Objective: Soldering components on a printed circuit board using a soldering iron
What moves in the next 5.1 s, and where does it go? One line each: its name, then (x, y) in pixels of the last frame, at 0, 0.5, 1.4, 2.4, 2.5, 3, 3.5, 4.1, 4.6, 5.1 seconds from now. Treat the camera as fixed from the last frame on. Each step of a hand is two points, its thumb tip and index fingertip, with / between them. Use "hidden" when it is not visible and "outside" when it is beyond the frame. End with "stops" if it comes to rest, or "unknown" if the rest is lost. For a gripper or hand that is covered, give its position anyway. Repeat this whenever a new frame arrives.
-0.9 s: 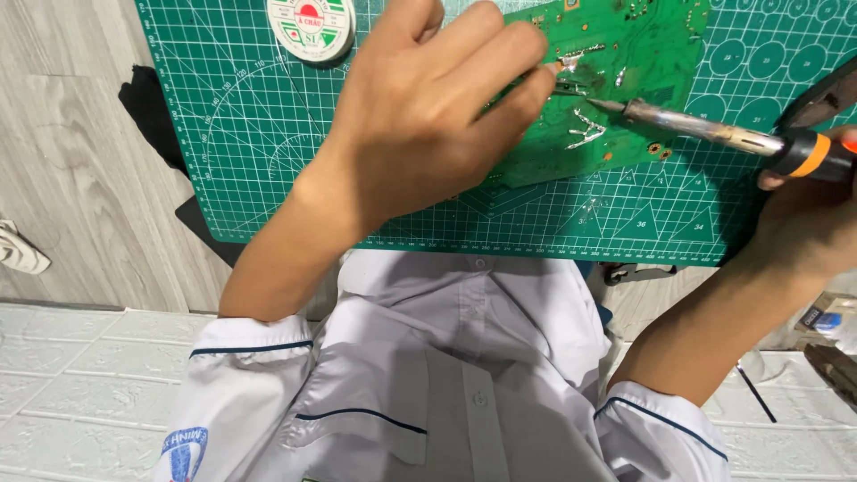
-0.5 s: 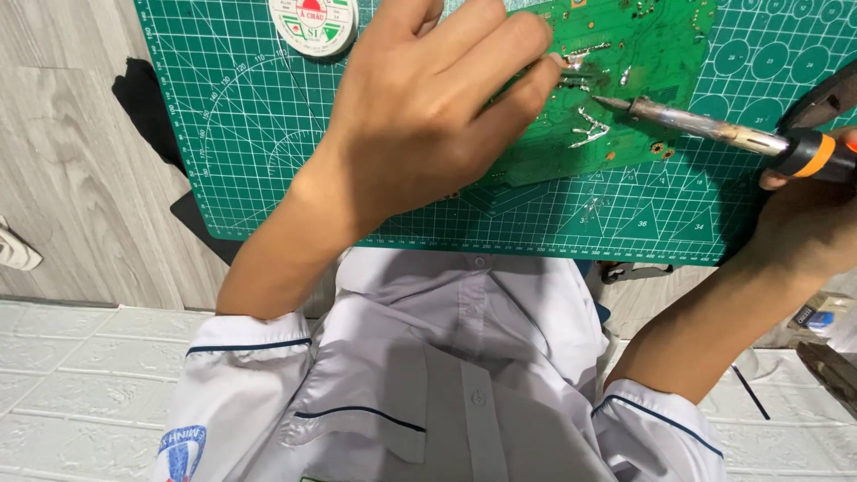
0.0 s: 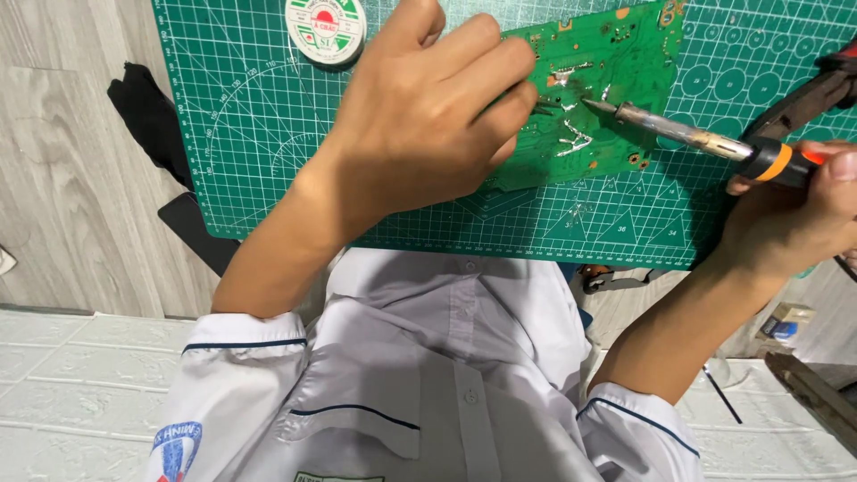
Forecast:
soldering iron with black and orange handle: (730, 149) (729, 157) (752, 141) (776, 131) (769, 133) (772, 131) (770, 131) (769, 135) stops
metal tweezers: (540, 106) (536, 94) (587, 89) (565, 107) (567, 110) (540, 104) (543, 100) (555, 99) (579, 87) (602, 95)
left hand: (510, 74)/(501, 98) (517, 53)/(480, 105) (572, 56)/(561, 79) (541, 84)/(536, 94) (548, 84)/(536, 97) (516, 90)/(494, 99) (509, 89)/(498, 95) (526, 74)/(511, 93) (552, 54)/(537, 81) (583, 57)/(572, 87)
right hand: (843, 166)/(807, 155) (835, 167)/(808, 165) outside/(828, 151) outside/(850, 148) outside/(850, 153) outside/(856, 153) outside/(834, 137) outside/(831, 139) outside/(828, 139) (852, 167)/(824, 137)

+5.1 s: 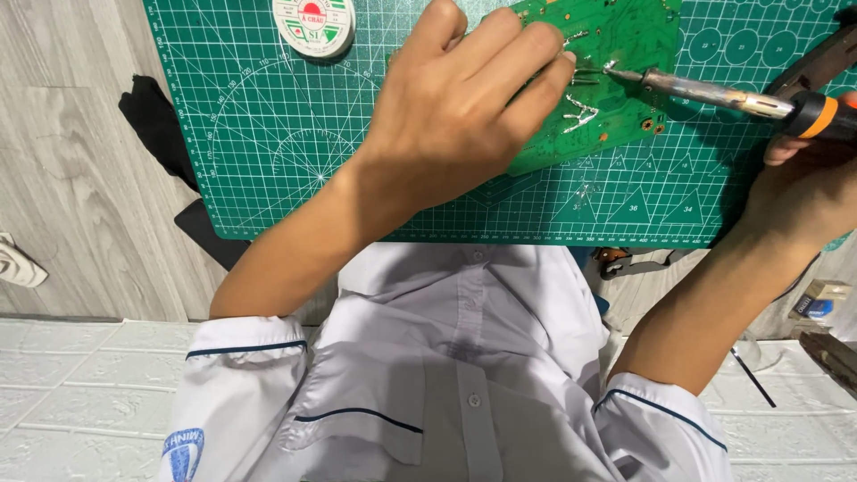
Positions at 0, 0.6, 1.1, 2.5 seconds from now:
metal tweezers: (577, 75) (580, 72) (576, 70) (551, 61)
left hand: (554, 36)/(547, 68) (561, 40)/(542, 72) (554, 36)/(528, 89) (512, 37)/(518, 58)
right hand: outside/(841, 103) outside/(843, 106) outside/(823, 123) (851, 150)/(809, 119)

